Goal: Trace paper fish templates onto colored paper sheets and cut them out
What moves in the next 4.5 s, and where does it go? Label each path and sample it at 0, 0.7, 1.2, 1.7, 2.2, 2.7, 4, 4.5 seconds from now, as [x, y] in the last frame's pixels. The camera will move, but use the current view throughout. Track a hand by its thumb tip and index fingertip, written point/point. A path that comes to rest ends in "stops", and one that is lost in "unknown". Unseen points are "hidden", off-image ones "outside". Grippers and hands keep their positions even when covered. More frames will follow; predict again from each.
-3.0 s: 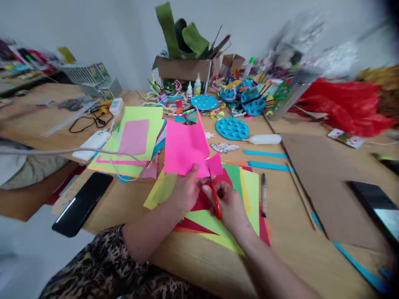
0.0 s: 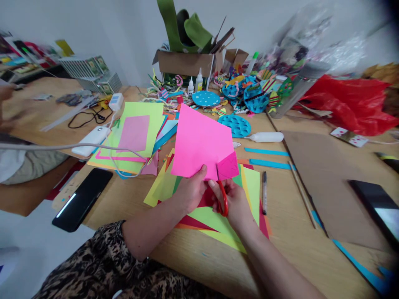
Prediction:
large pink paper sheet: [201, 145] [206, 147] [206, 147] [199, 143] [193, 145] [192, 145] [189, 139] [182, 138]
small pink paper rectangle: hidden hidden [234, 170] [208, 174] [202, 173] [204, 166] [289, 162] [259, 147]
red-handled scissors: [223, 194] [223, 194] [223, 194] [226, 198] [234, 213] [243, 213] stops
left hand: [210, 163]/[212, 164] [209, 162]/[225, 176] [207, 164]/[221, 168] [201, 161]/[212, 160] [198, 161]/[205, 158] [203, 166]/[207, 163] [200, 157]/[192, 145] [197, 154]/[188, 142]
right hand: [208, 180]/[218, 189] [208, 179]/[216, 190] [207, 181]/[216, 189] [207, 185]/[218, 193] [242, 213]/[240, 213] [209, 181]/[202, 178] [304, 168]/[306, 166] [271, 148]/[274, 147]

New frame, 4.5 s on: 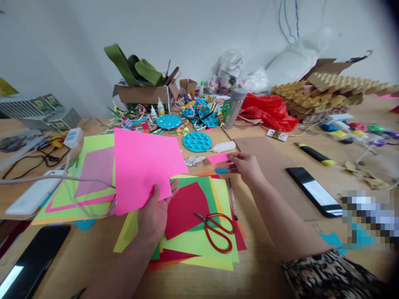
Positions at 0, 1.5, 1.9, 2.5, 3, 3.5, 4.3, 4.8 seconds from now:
large pink paper sheet: [145, 168] [118, 172] [117, 172] [120, 170] [117, 171] [130, 168] [171, 148] [126, 150]
small pink paper rectangle: [218, 159] [177, 162] [177, 166] [177, 166] [176, 162] [184, 163] hidden hidden
left hand: [161, 182]/[154, 170] [144, 181]/[136, 170] [145, 181]/[138, 169] [146, 180]/[139, 170] [144, 179]/[140, 169] [149, 180]/[145, 171] [166, 183]/[166, 182] [149, 182]/[155, 195]
right hand: [227, 157]/[228, 156] [183, 162]/[183, 164] [192, 160]/[192, 157] [190, 158]/[190, 157] [183, 165]/[182, 164] [186, 157]/[183, 159] [195, 156]/[194, 155] [154, 152]/[152, 151]

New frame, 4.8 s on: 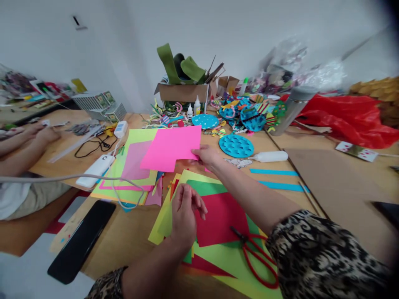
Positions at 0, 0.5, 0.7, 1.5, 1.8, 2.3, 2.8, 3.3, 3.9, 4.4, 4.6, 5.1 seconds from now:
large pink paper sheet: [171, 147] [151, 156] [142, 160] stops
red-handled scissors: [256, 253] [256, 253] [256, 253] [256, 253] [256, 253] [255, 253] [257, 258] [321, 253] [335, 277] [370, 285] stops
small red paper sheet: [219, 218] [219, 218] [219, 218] [219, 218] [219, 218] [219, 218] [224, 215] [224, 211] [223, 204] [228, 207] [226, 205] [225, 207]
green paper sheet: [206, 189] [206, 189] [206, 189] [206, 189] [206, 189] [206, 189] [206, 189] [206, 189] [206, 189] [206, 189] [229, 230] [230, 226]
left hand: [191, 184]/[194, 198] [192, 189]/[199, 213] [192, 189]/[198, 213] [202, 190]/[204, 187] [206, 200]/[207, 191] [218, 226]/[218, 211] [214, 237]/[217, 233] [215, 229]/[218, 232] [209, 215]/[215, 217] [208, 205]/[216, 203] [207, 201]/[214, 199] [212, 217]/[216, 217]

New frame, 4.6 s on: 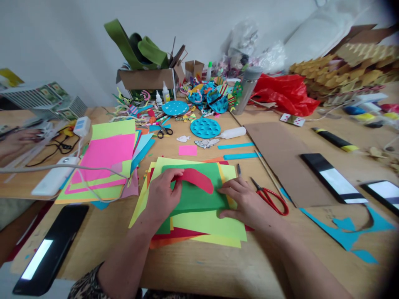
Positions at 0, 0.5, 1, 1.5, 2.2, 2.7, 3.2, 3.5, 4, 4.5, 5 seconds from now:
small red paper sheet: [195, 179] [197, 182] [187, 177] [177, 177] [180, 179] [182, 179] [179, 178] [176, 178] [175, 178] [179, 178] [182, 178]
green paper sheet: [196, 197] [195, 193] [201, 177] [199, 169] [200, 174] [202, 175] [199, 173] [195, 169] [196, 170] [198, 173] [189, 162]
light yellow paper piece: hidden hidden [203, 196] [203, 194] [204, 194] [206, 189] [205, 183] [203, 178] [200, 184] [205, 188] [206, 189]
left hand: [178, 180]/[184, 176] [186, 193]/[189, 192] [185, 189]/[184, 193] [179, 189]/[195, 174] [188, 195]/[195, 189] [196, 205]/[196, 191] [185, 194]/[187, 197] [182, 190]/[182, 193] [184, 193]/[184, 194] [191, 203]/[187, 196] [180, 186]/[185, 181]
right hand: [220, 212]/[217, 192] [225, 197]/[221, 200] [228, 196]/[225, 185] [223, 199]/[217, 202] [216, 209]/[213, 199] [219, 198]/[215, 199] [223, 204]/[223, 186] [226, 201]/[224, 189] [215, 184]/[209, 176] [222, 185]/[221, 181] [219, 193]/[220, 190]

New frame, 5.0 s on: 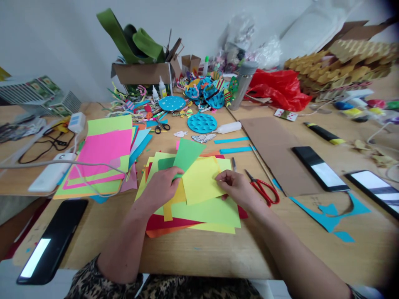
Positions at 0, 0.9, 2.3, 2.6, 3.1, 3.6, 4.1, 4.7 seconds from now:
small red paper sheet: [180, 171] [186, 170] [189, 172] [195, 183] [197, 191] stops
green paper sheet: [186, 156] [195, 161] [189, 161] [193, 168] [189, 167] stops
light yellow paper piece: [203, 180] hidden [270, 160] [270, 153] stops
golden yellow paper sheet: [179, 195] [179, 195] [211, 179] [218, 199] [228, 193] stops
left hand: [178, 179]/[183, 174] [185, 190]/[189, 189] [183, 196]/[185, 197] [181, 204]/[187, 202] [194, 230]/[192, 219] [203, 200]/[198, 202] stops

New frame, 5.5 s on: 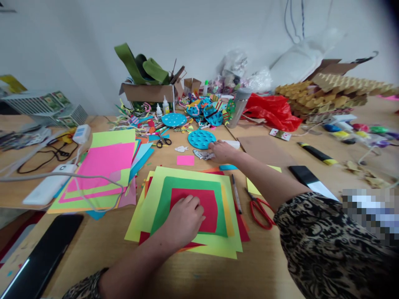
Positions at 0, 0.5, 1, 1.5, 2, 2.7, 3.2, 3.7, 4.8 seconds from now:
white paper fish template: [208, 152] [213, 145] [209, 168] [207, 187] [203, 199] [207, 190] [202, 196] stops
left hand: [203, 216]/[200, 217] [203, 216]/[200, 218] [207, 213]/[203, 209] [205, 207]/[204, 203] [194, 204]/[196, 209] [196, 198]/[200, 195] [201, 207]/[201, 207] [202, 213]/[203, 204] [204, 213]/[201, 201]
right hand: [212, 158]/[211, 150] [216, 156]/[213, 150] [208, 172]/[205, 169] [205, 190]/[206, 192] [211, 188]/[209, 189] [216, 186]/[216, 184] [209, 194]/[210, 194] [221, 186]/[216, 187] [214, 197]/[212, 195]

